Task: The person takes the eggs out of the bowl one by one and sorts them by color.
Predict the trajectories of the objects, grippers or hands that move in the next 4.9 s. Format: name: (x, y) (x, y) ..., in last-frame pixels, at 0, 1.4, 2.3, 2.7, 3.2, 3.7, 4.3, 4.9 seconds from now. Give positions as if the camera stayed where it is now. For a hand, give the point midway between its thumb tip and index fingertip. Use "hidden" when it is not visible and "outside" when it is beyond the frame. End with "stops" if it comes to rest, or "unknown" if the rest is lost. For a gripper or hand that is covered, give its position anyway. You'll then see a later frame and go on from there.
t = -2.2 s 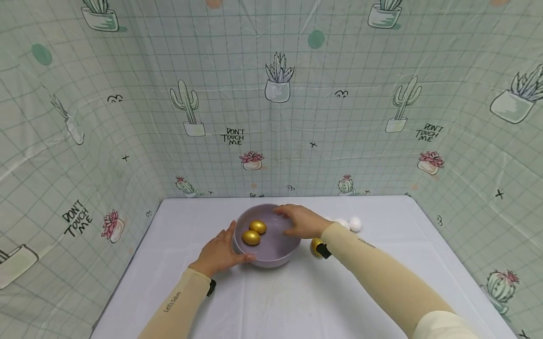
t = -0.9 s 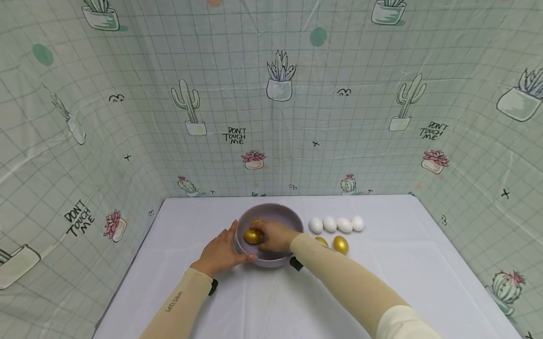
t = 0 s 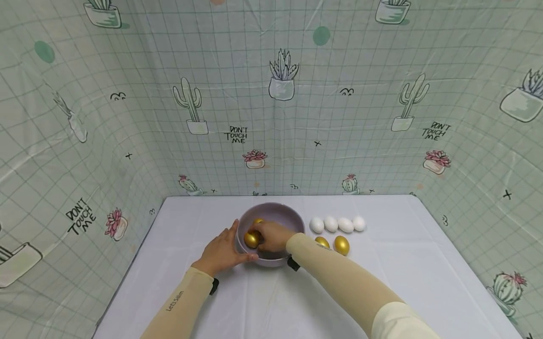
golden egg: (251, 239) (251, 244) (260, 233) (268, 229) (274, 227) (294, 220) (324, 216) (349, 222)
right hand: (256, 239) (249, 243) (262, 233) (268, 229) (275, 226) (293, 219) (324, 216) (348, 221)

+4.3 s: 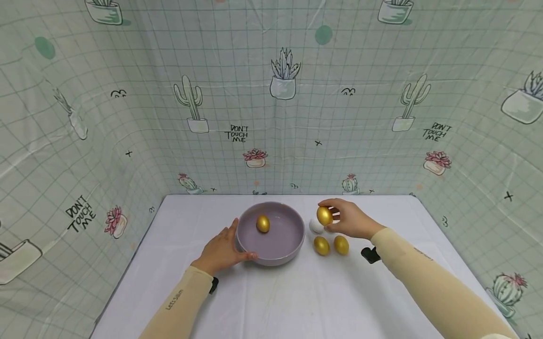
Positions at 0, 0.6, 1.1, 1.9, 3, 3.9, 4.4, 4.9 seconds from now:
golden egg: (324, 216) (349, 222) (357, 232) (357, 238) (356, 241) stops
right hand: (324, 215) (348, 221) (355, 229) (356, 236) (354, 239) (358, 236) (353, 223) (332, 216)

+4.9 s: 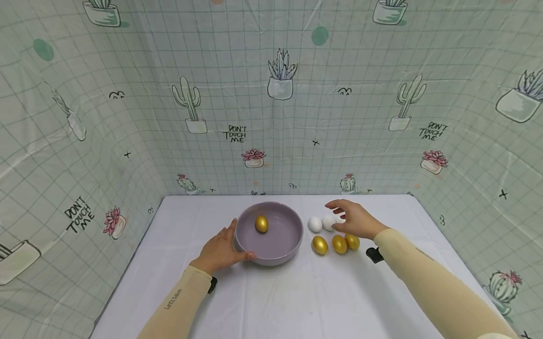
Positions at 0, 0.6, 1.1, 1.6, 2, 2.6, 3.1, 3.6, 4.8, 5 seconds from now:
right hand: (330, 215) (299, 213) (284, 215) (276, 220) (271, 223) (268, 226) (265, 228) (265, 227) (262, 231) (263, 231)

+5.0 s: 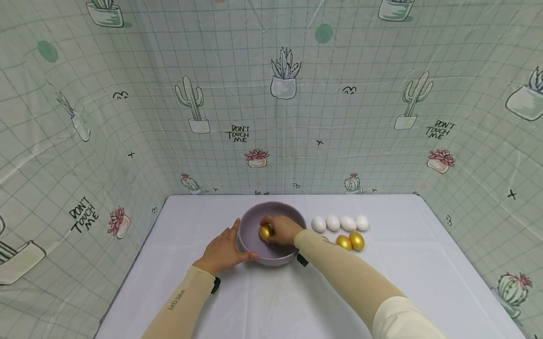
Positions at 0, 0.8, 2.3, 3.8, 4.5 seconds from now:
golden egg: (266, 233) (267, 233) (303, 217) (372, 233) (372, 238)
right hand: (266, 231) (266, 231) (303, 216) (370, 231) (370, 237)

